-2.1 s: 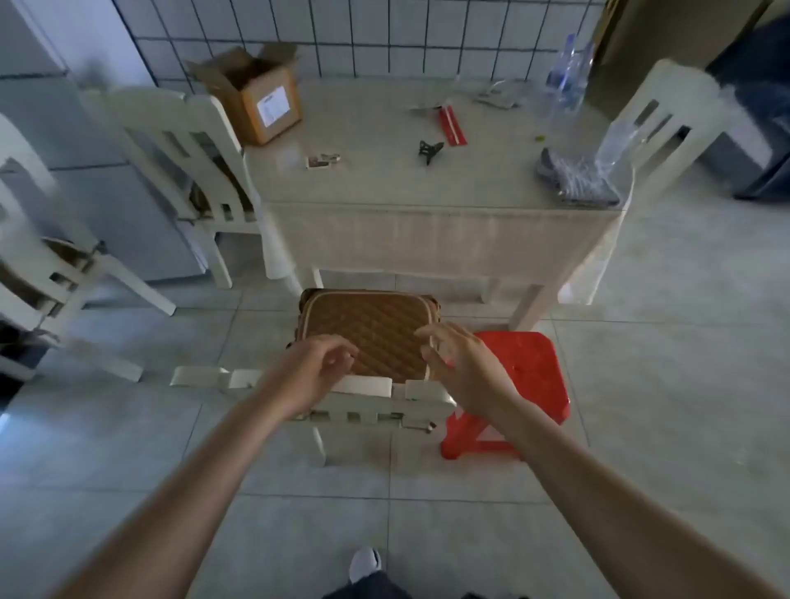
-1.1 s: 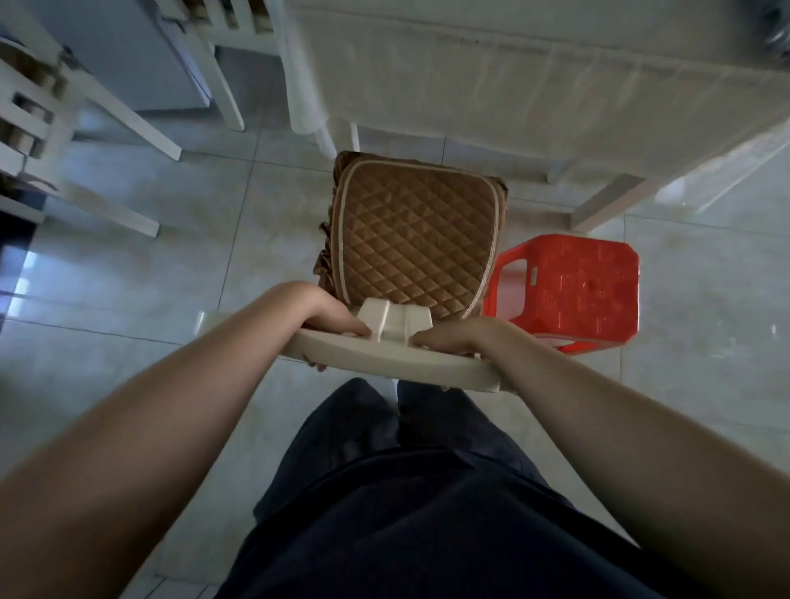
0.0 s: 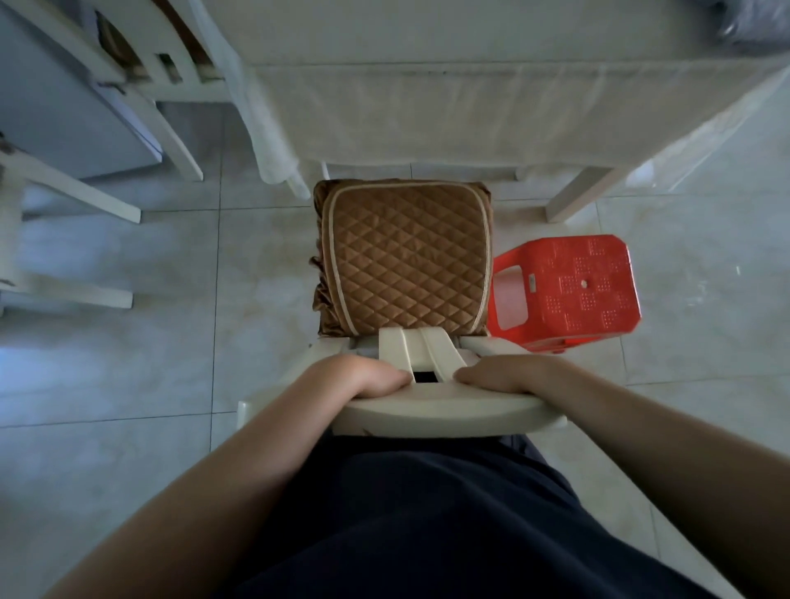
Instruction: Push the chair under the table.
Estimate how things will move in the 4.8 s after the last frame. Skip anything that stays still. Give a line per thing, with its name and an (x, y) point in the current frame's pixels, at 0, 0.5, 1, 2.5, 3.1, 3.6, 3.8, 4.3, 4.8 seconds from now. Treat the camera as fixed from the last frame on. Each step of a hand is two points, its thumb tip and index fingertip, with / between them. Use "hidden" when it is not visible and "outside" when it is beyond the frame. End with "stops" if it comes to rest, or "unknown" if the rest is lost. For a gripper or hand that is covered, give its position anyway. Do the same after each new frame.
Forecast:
white chair with brown cushion: (410, 327) (426, 266) (424, 247) (420, 137) (417, 103) (423, 95) (421, 84) (405, 52) (405, 51)
left hand: (412, 371)/(385, 371) (440, 302)/(412, 315) (425, 264)/(407, 278) (416, 131)/(395, 159) (413, 146)/(389, 117) (400, 119)/(380, 89) (401, 104)/(378, 76) (374, 70)/(356, 27) (384, 53)/(358, 15)
right hand: (454, 370)/(465, 366) (486, 295)/(502, 306) (468, 280)/(486, 305) (460, 137)/(477, 155) (452, 100)/(467, 99) (465, 127)/(466, 93) (462, 105)/(464, 76) (433, 51)/(435, 22) (437, 48)/(439, 16)

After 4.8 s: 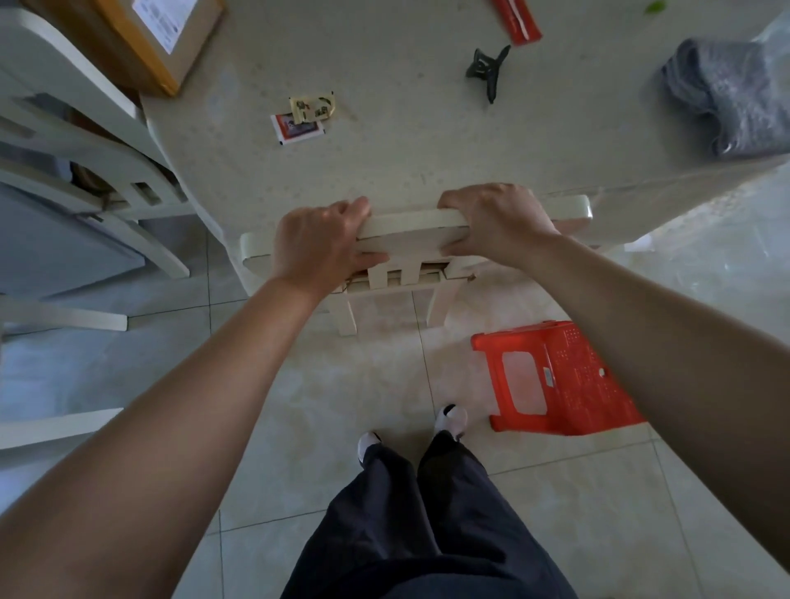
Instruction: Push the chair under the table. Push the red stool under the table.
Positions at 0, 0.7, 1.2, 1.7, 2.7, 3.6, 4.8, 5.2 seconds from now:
white chair with brown cushion: (407, 249) (292, 243) stops
red plastic stool: (558, 378) (558, 378) (558, 378) (586, 374) (545, 296) (528, 279) (510, 277) (510, 277)
left hand: (385, 254)/(354, 221) (589, 377)/(586, 370) (607, 407)/(589, 395) (576, 389)/(544, 377) (541, 302)/(532, 302) (526, 263)/(520, 256) (605, 333)/(602, 338) (690, 456)/(683, 456)
right hand: (442, 245)/(440, 210) (655, 371)/(638, 348) (691, 399)/(678, 383) (639, 386)/(652, 373) (603, 310)/(611, 296) (576, 264)/(585, 246) (664, 333)/(655, 325) (753, 488)/(741, 479)

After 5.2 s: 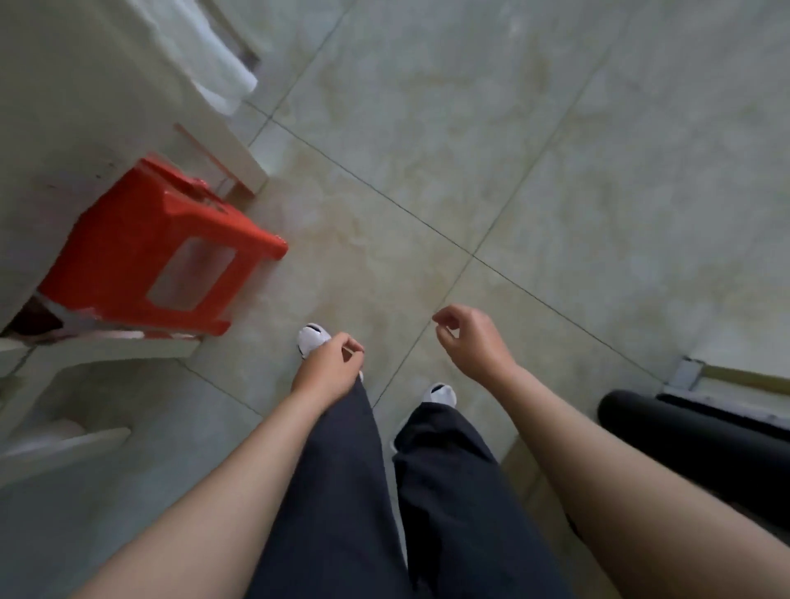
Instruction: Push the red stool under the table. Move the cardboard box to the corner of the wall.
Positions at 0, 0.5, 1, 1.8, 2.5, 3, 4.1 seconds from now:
large cardboard box with black tape: (543, 506) (543, 506) (543, 506) (545, 475) (532, 463) (512, 480) outside
left hand: (358, 353)/(360, 354) (523, 420)/(520, 418) (655, 516)/(650, 515) (705, 555)/(725, 525) (705, 594)/(710, 551) outside/(670, 598) outside
right hand: (440, 326)/(434, 319) (588, 466)/(578, 451) outside/(637, 592) outside outside outside outside

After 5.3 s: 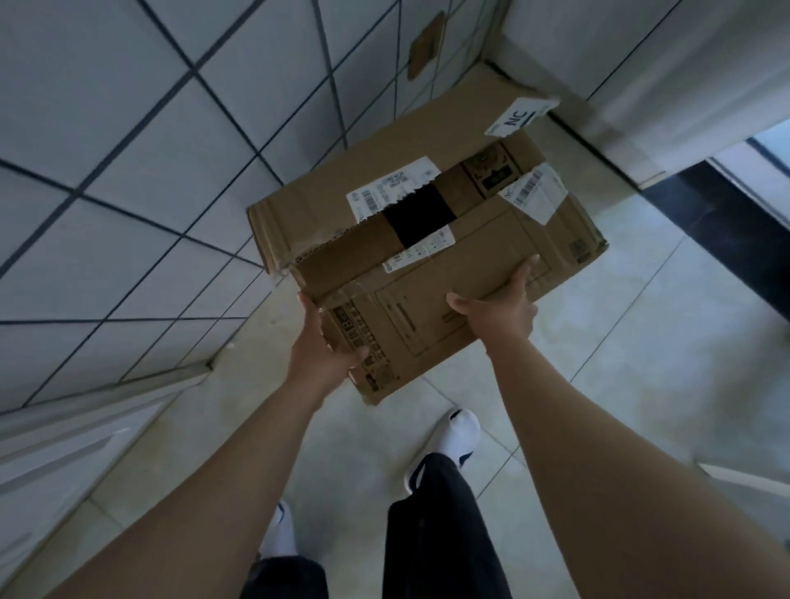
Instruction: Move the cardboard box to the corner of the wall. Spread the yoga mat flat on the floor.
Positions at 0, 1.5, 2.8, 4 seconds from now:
large cardboard box with black tape: (426, 237) outside outside hidden
left hand: (372, 354)/(309, 288) (550, 78)/(476, 59) (535, 316)/(519, 304) outside
right hand: (450, 291)/(540, 260) (616, 25)/outside (558, 190)/(532, 203) unknown

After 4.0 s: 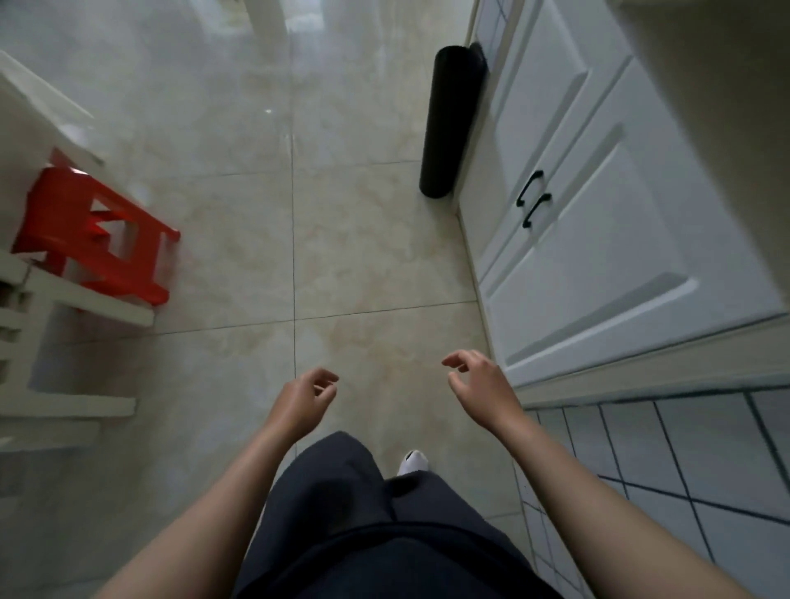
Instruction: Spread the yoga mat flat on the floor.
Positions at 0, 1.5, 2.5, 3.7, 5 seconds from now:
black yoga mat: (451, 117) (451, 117) (463, 120) (403, 143) (290, 234)
left hand: (335, 382)/(336, 377) (402, 65)/(401, 71) (437, 47)/(431, 46) (376, 73)/(369, 70) (312, 198)/(277, 206)
right hand: (453, 372)/(443, 364) (475, 39)/(473, 44) (468, 44)/(482, 44) (404, 70)/(389, 63) (305, 186)/(282, 172)

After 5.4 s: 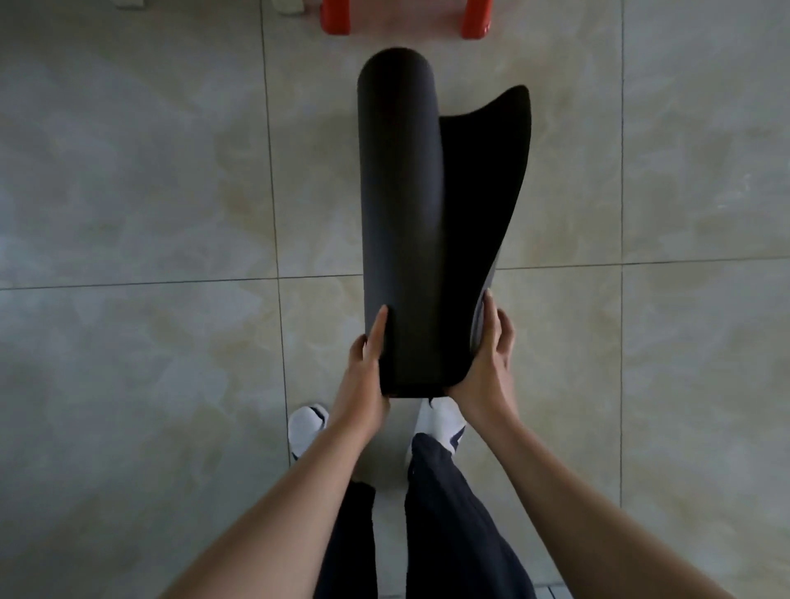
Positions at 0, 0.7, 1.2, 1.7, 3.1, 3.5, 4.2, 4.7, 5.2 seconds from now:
black yoga mat: (430, 228) (405, 217) (425, 224) (358, 245) (152, 272) (105, 300) (121, 301) (140, 281) (176, 275)
left hand: (392, 380)/(376, 304) (382, 219)/(360, 199) (384, 243)/(372, 214) (273, 225)/(272, 218) (82, 246)/(96, 238) (80, 289)/(33, 267) (76, 333)/(2, 304) (93, 302)/(38, 258) (177, 291)/(134, 240)
right hand: (436, 374)/(487, 293) (428, 193)/(432, 194) (446, 207)/(436, 207) (353, 200)/(350, 220) (155, 226)/(165, 239) (119, 247)/(126, 257) (41, 293)/(68, 288) (65, 261)/(108, 255) (173, 251)/(202, 245)

